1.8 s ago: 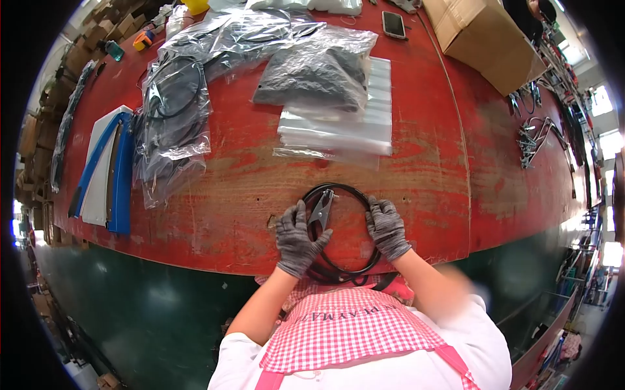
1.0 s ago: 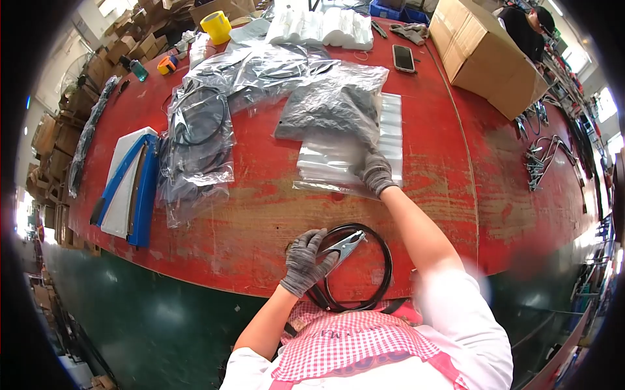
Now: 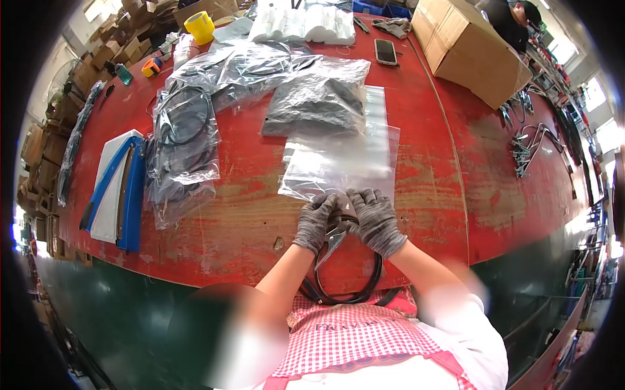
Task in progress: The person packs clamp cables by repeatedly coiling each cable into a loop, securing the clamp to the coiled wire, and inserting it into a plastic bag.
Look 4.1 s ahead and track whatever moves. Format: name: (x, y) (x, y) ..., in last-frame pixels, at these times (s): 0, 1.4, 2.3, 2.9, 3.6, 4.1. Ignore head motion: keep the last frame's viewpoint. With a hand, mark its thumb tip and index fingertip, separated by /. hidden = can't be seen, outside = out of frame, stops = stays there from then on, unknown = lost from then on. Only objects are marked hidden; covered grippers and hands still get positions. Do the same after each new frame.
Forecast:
black cable with metal clamp: (342, 261) (342, 261) (293, 304) (170, 117) (185, 121) (185, 121)
clear plastic bag: (340, 166) (352, 176) (309, 294) (173, 113) (186, 131) (186, 131)
left hand: (333, 196)/(336, 196) (307, 205)/(317, 186) (207, 342)/(207, 334) (110, 179)/(112, 176) (298, 361)/(335, 350) (439, 283)/(444, 261)
right hand: (346, 209)/(356, 198) (387, 227)/(383, 212) (384, 274)/(355, 266) (199, 107)/(199, 102) (358, 277)/(356, 271) (478, 183)/(479, 180)

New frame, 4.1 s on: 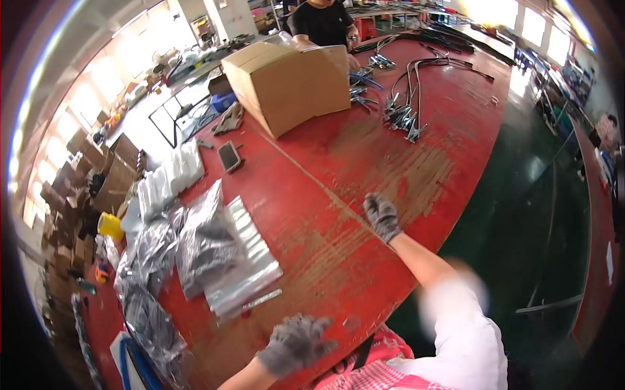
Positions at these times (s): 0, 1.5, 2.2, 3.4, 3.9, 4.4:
black cable with metal clamp: hidden (418, 113) (416, 148) (184, 301) (228, 364) (248, 335)
bunch of black clamp cables: (410, 93) (389, 122) (386, 129) stops
left hand: (337, 353)/(335, 330) (375, 267)/(369, 245) (342, 263)/(336, 247) (156, 374)/(160, 376) (183, 347)/(197, 364) (275, 367)/(263, 355)
right hand: (367, 200)/(367, 195) (349, 156)/(362, 139) (382, 241)/(385, 223) (331, 264)/(340, 258) (264, 291)/(263, 285) (308, 363)/(312, 363)

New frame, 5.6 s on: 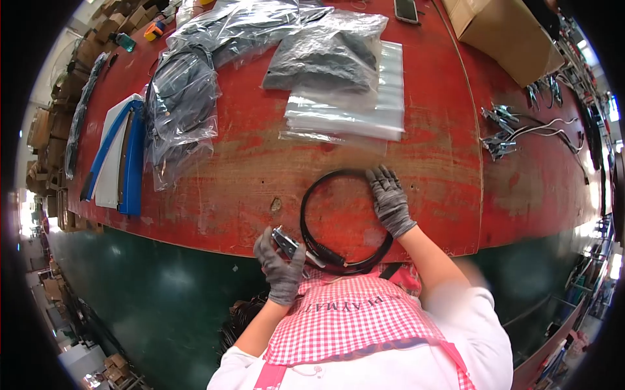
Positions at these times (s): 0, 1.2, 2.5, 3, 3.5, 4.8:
black cable with metal clamp: (344, 221) (355, 219) (350, 231) (350, 231) (350, 231) (337, 235)
clear plastic bag: (344, 115) (344, 115) (340, 118) (345, 132) (349, 121) (338, 220)
left hand: (303, 249)/(268, 230) (344, 208)/(331, 179) (332, 151)/(336, 152) (313, 171)/(300, 160) (311, 155)/(308, 145) (295, 288)/(305, 282)
right hand: (377, 194)/(369, 171) (377, 199)/(368, 174) (340, 156)/(348, 146) (365, 147)/(370, 142) (394, 156)/(391, 147) (393, 272)/(381, 265)

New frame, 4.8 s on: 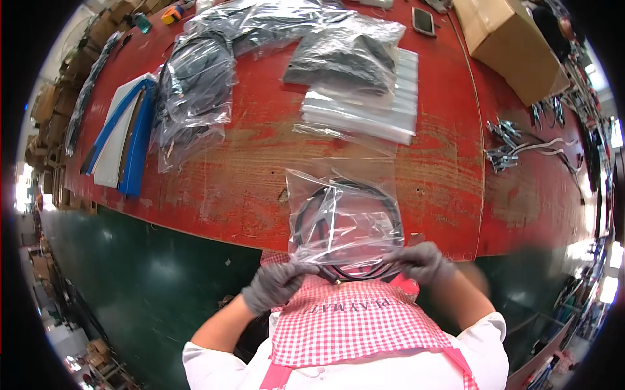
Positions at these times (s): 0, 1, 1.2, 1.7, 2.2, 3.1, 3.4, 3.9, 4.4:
black cable with metal clamp: (346, 229) (221, 62) stops
clear plastic bag: (345, 216) (220, 72) stops
black cable with metal clamp: hidden hidden hidden (541, 150) (460, 192) (307, 173) (348, 203) (309, 142) (347, 203)
left hand: (301, 280)/(311, 275) (245, 170)/(246, 172) (316, 206)/(318, 204) (332, 208)/(338, 204) (409, 200)/(408, 194) (229, 117)/(221, 111) (309, 136)/(317, 168) (328, 167)/(318, 153) (347, 258)/(356, 247)
right hand: (398, 269)/(387, 262) (335, 128)/(329, 121) (437, 130)/(442, 118) (484, 162)/(498, 154) (345, 233)/(351, 222) (378, 196)/(388, 191) (381, 143)/(394, 135) (350, 218)/(357, 230) (396, 243)/(393, 245)

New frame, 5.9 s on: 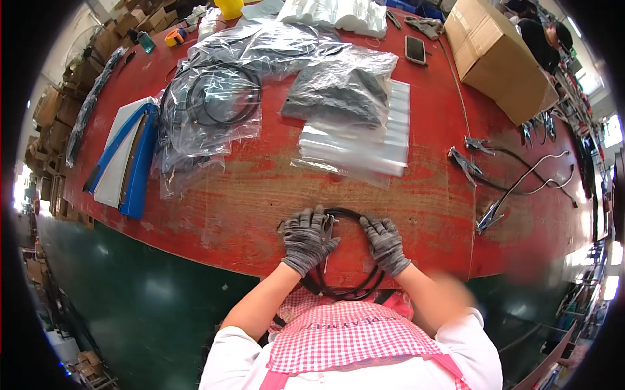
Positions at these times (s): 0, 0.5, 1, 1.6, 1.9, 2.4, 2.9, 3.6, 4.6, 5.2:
black cable with metal clamp: (344, 253) (348, 256) (347, 257) (347, 257) (347, 257) (321, 243) (316, 251) (330, 253) (341, 252) (342, 253)
clear plastic bag: (352, 151) (349, 148) (351, 161) (355, 157) (356, 200) (309, 205) (306, 209) (323, 210) (339, 217) (337, 214)
left hand: (332, 236)/(318, 208) (335, 220)/(325, 207) (340, 185)/(337, 195) (308, 173)/(305, 169) (305, 231)/(311, 222) (285, 262)/(282, 263) (281, 271)/(275, 271) (295, 267)/(289, 261) (303, 257)/(290, 240) (298, 261)/(293, 250)
right hand: (372, 239)/(363, 219) (357, 171)/(357, 168) (364, 181)/(371, 180) (387, 185)/(382, 173) (400, 248)/(383, 233) (374, 277)/(366, 257) (326, 289)/(334, 279) (308, 277)/(313, 271) (335, 304)/(335, 272) (320, 293)/(324, 272)

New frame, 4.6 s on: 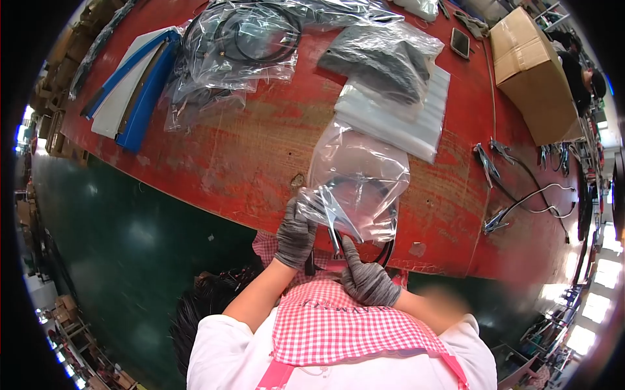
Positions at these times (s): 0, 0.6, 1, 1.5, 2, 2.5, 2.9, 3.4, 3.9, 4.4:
black cable with metal clamp: (356, 219) (353, 221) (349, 219) (350, 217) (343, 225) (341, 168) (290, 78) (259, 36) stops
clear plastic bag: (355, 183) (352, 180) (351, 171) (348, 172) (340, 217) (337, 171) (289, 62) (250, 45) stops
left hand: (315, 217)/(306, 196) (308, 220)/(305, 208) (311, 210)/(310, 196) (325, 208)/(327, 202) (316, 285)/(322, 275) (180, 206)/(174, 180) outside/(178, 1) (267, 133)/(269, 126) (348, 208)/(355, 204) (379, 196)/(385, 190)
right hand: (343, 275)/(350, 239) (327, 259)/(334, 237) (383, 209)/(386, 196) (391, 212)/(397, 211) (381, 282)/(382, 275) (518, 201)/(524, 196) outside (359, 133)/(358, 128) (488, 206)/(500, 201) (504, 205)/(498, 207)

